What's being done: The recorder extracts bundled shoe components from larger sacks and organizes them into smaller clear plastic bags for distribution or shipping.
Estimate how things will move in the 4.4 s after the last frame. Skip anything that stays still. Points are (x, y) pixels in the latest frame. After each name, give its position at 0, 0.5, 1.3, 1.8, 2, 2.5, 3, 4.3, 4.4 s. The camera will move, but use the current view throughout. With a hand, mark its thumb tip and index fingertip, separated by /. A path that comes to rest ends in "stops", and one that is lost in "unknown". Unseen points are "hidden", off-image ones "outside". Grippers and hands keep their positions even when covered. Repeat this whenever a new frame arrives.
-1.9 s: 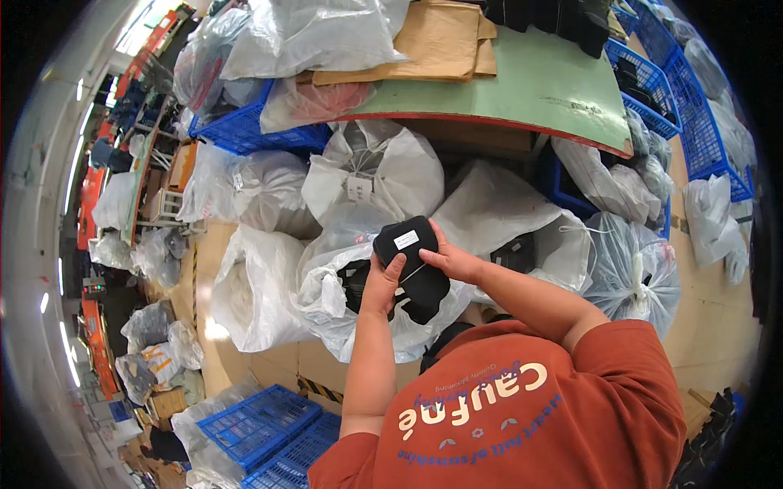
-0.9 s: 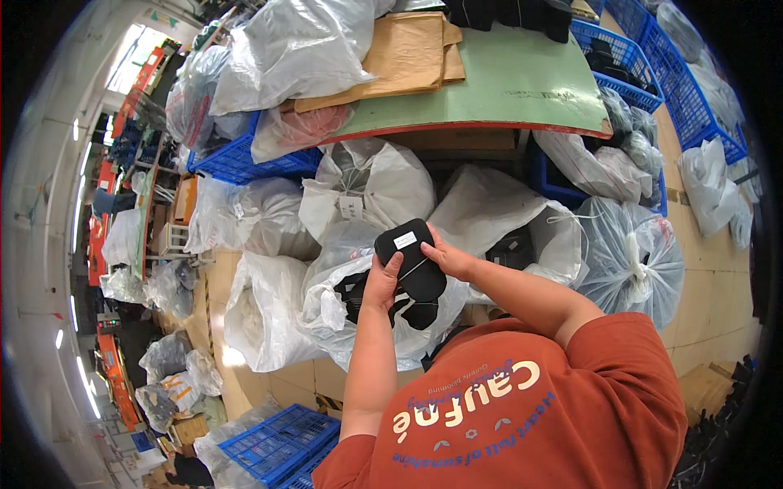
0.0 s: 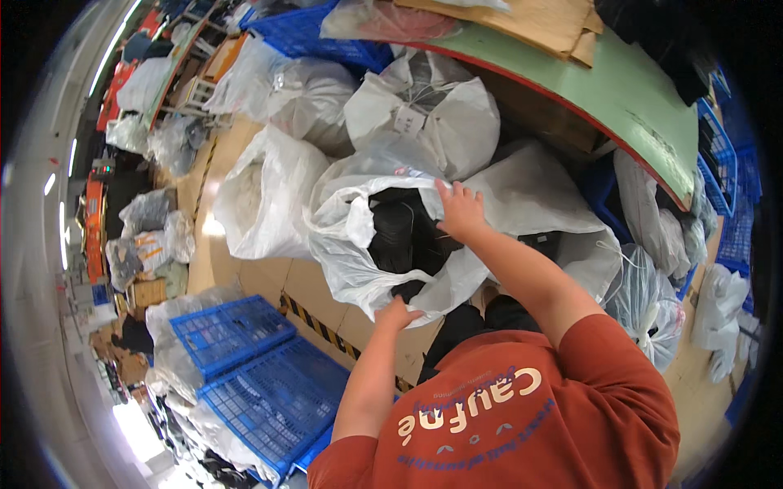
translucent white plastic bag: (385, 238) (337, 290) (282, 420) (311, 380) (342, 368) (358, 368) (301, 392) (452, 350) (455, 347)
left hand: (420, 314)/(397, 296) (343, 374)/(342, 375) (310, 444)/(311, 444) (315, 398)/(307, 396) (396, 403)/(389, 403) (434, 393)/(437, 388) (339, 446)/(338, 440) (450, 367)/(442, 355) (467, 372)/(467, 362)
right hand: (444, 218)/(444, 186) (398, 191)/(387, 180) (359, 335)/(351, 327) (329, 322)/(330, 316) (358, 309)/(355, 296) (391, 295)/(397, 287) (345, 302)/(346, 303) (470, 347)/(471, 333) (453, 357)/(454, 340)

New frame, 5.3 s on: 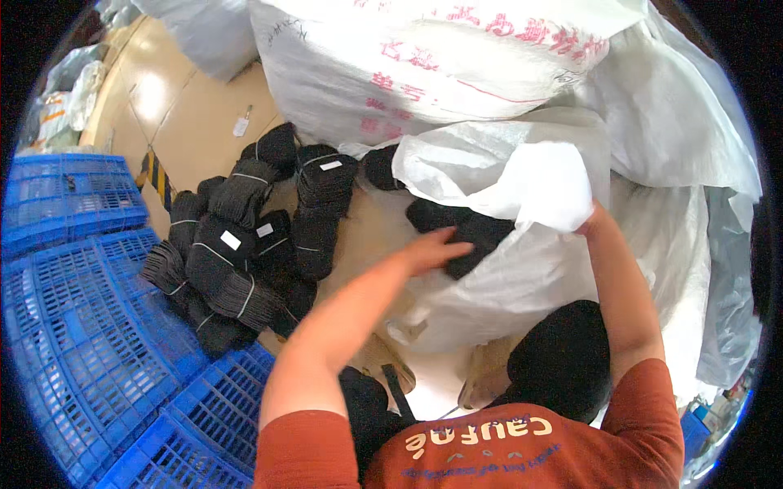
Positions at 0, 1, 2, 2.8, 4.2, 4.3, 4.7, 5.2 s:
translucent white plastic bag: (502, 251) (505, 248) (519, 247) (531, 249) (511, 259) (518, 255) (504, 260) (497, 259)
labeled black fabric bundle: (220, 253) (220, 253) (220, 253) (220, 253) (220, 253) (220, 240) (497, 263) (498, 266)
labeled black fabric bundle: (325, 180) (478, 237) (524, 230) (524, 230) hidden hidden hidden hidden
black fabric bundle: hidden hidden (341, 258) (471, 262) (503, 263) (503, 263) hidden hidden
labeled black fabric bundle: (274, 244) (274, 244) (274, 244) (274, 244) (274, 244) (274, 244) (274, 244) (319, 247)
left hand: (458, 256)/(458, 239) (429, 266)/(448, 221) (338, 257)/(344, 233) (423, 246)/(429, 236) (260, 210)/(246, 169) (261, 224)/(253, 178) (481, 275)/(486, 234) (324, 253)/(310, 207)
right hand: (546, 197)/(530, 183) (534, 193)/(532, 185) (519, 254)/(512, 252) (538, 361)/(536, 359) (518, 351)/(507, 349) (517, 348)/(506, 342) (519, 374)/(509, 371) (527, 353)/(518, 350)

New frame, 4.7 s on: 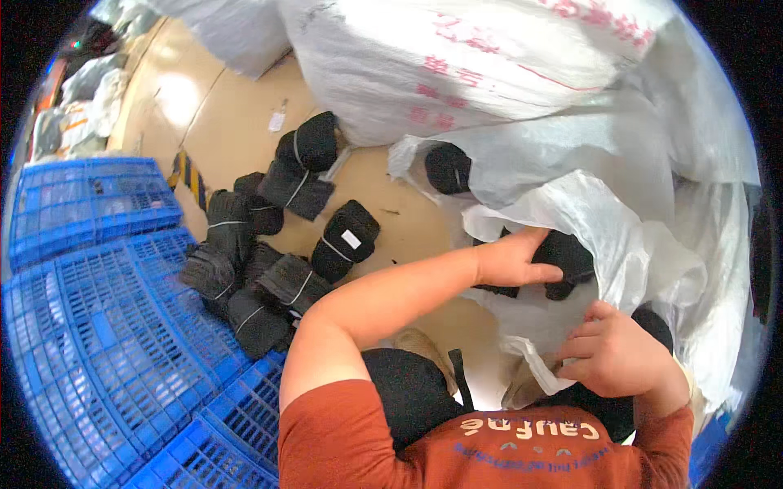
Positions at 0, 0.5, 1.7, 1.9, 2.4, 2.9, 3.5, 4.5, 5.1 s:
translucent white plastic bag: (569, 257) (563, 255) (576, 240) (578, 241) (567, 247) (562, 235) (564, 229) (602, 258) (604, 259)
black fabric bundle: (296, 188) (296, 188) (291, 192) (367, 208) (543, 280) (543, 280) (543, 280) (543, 280) hidden
labeled black fabric bundle: (345, 240) (369, 246) (351, 260) (351, 260) (344, 259) (575, 233) (573, 243) hidden hidden
black fabric bundle: (308, 144) (308, 144) (308, 144) (308, 144) (308, 144) (308, 144) (306, 149) (599, 250) hidden
black fabric bundle: (448, 167) (448, 167) (448, 167) (448, 167) (448, 167) (448, 167) (448, 167) (477, 211) (515, 228)
left hand: (544, 273)/(546, 229) (373, 252)/(357, 203) (297, 193)/(287, 180) (341, 229)/(358, 193) (347, 244)/(319, 220) (541, 265)/(537, 231) (306, 170)/(286, 150) (432, 161)/(409, 150) (431, 164)/(438, 164)
right hand: (582, 377)/(573, 375) (591, 355)/(583, 352) (602, 345)/(596, 345) (595, 350)/(590, 349) (600, 354)/(597, 351) (588, 338)/(582, 336) (600, 338)/(593, 332) (625, 341)/(636, 356) (717, 354)/(719, 364)

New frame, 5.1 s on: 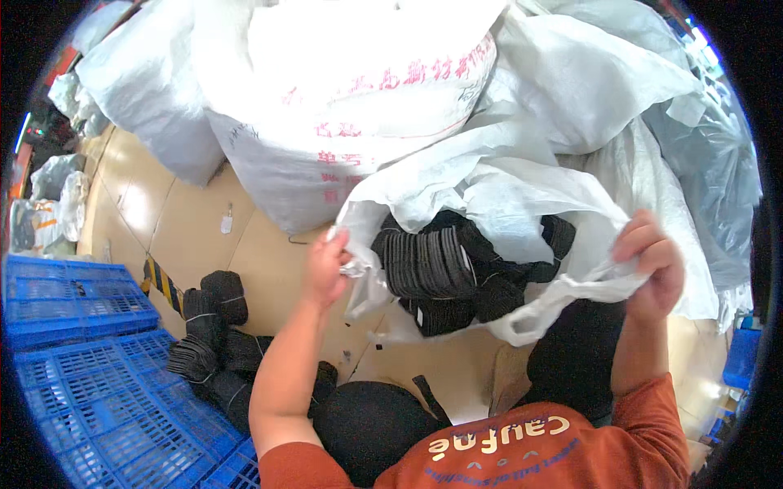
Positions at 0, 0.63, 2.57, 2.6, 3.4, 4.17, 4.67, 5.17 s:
translucent white plastic bag: (483, 251) (510, 234) (453, 282) (450, 281) (428, 277) (443, 280) (434, 281) (437, 289)
black fabric bundle: (426, 260) (414, 202) hidden hidden hidden hidden hidden hidden
black fabric bundle: (194, 359) (194, 359) (194, 359) (194, 359) (188, 343) (486, 249) (486, 249) hidden
black fabric bundle: (230, 399) (230, 399) (230, 399) (230, 399) hidden (243, 400) (198, 348) (495, 272)
black fabric bundle: (324, 383) (324, 383) (324, 383) (324, 383) (324, 383) (324, 383) (294, 386) (272, 388)
left hand: (343, 232)/(350, 230) outside/(259, 0) (254, 320)/(220, 320) (244, 330)/(207, 335) (170, 415)/(148, 376) (248, 402)/(226, 414) (215, 396)/(180, 364) (276, 374)/(238, 380)
right hand: (632, 266)/(645, 272) (737, 190)/(737, 174) (683, 310)/(663, 246) (682, 304)/(662, 237) (656, 358)/(631, 269) (705, 258)/(658, 202) (673, 360)/(653, 258) (689, 309)/(645, 222)

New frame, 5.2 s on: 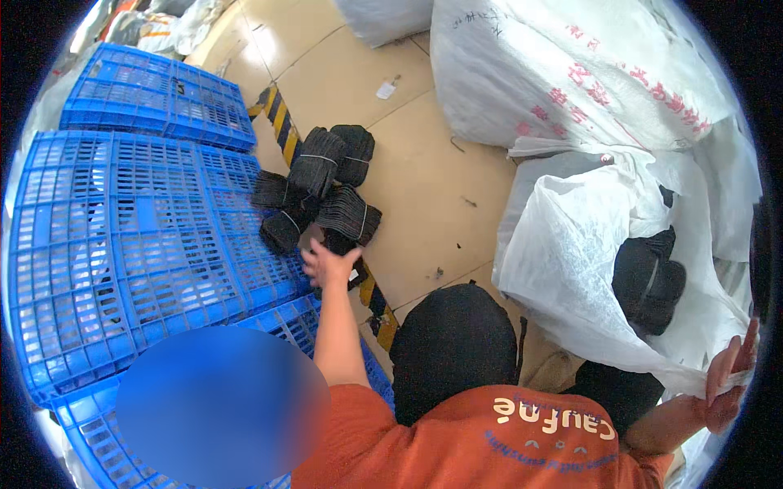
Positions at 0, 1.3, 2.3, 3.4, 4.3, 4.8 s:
translucent white plastic bag: (599, 269) (596, 263) (604, 262) hidden (633, 246) (610, 280)
black fabric bundle: (343, 267) (640, 319) hidden hidden hidden hidden
black fabric bundle: (349, 216) (353, 221) (662, 255) hidden hidden hidden
black fabric bundle: (317, 161) (317, 161) (319, 155) (653, 264) (653, 264) hidden
labeled black fabric bundle: hidden hidden hidden (309, 202) (413, 156) (657, 320)
left hand: (356, 255)/(311, 242) (346, 206)/(305, 213) (359, 151)/(311, 132) (348, 159)/(328, 158) (407, 211)/(379, 166) (537, 154)/(539, 132)

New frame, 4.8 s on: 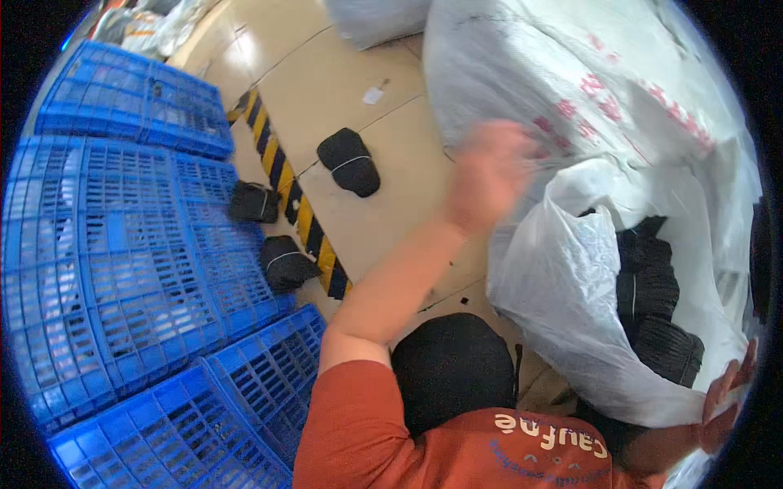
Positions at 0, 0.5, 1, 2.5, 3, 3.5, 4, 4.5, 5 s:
translucent white plastic bag: (599, 293) (590, 289) (646, 294) (577, 277) (581, 278) (617, 274) (716, 308) (662, 342) (693, 348)
black fabric bundle: (288, 264) (290, 266) (585, 177) hidden hidden hidden hidden hidden hidden
labeled black fabric bundle: (253, 203) (253, 203) (253, 203) (253, 203) (252, 214) (488, 157) (696, 318) (690, 355) (704, 386)
left hand: (523, 170)/(525, 146) (300, 260)/(262, 274) (545, 256)/(528, 153) (439, 155)/(413, 124) (247, 202)/(226, 208) (404, 179)/(376, 136) (668, 391)/(679, 390) (535, 178)/(528, 169) (562, 135)/(560, 87)

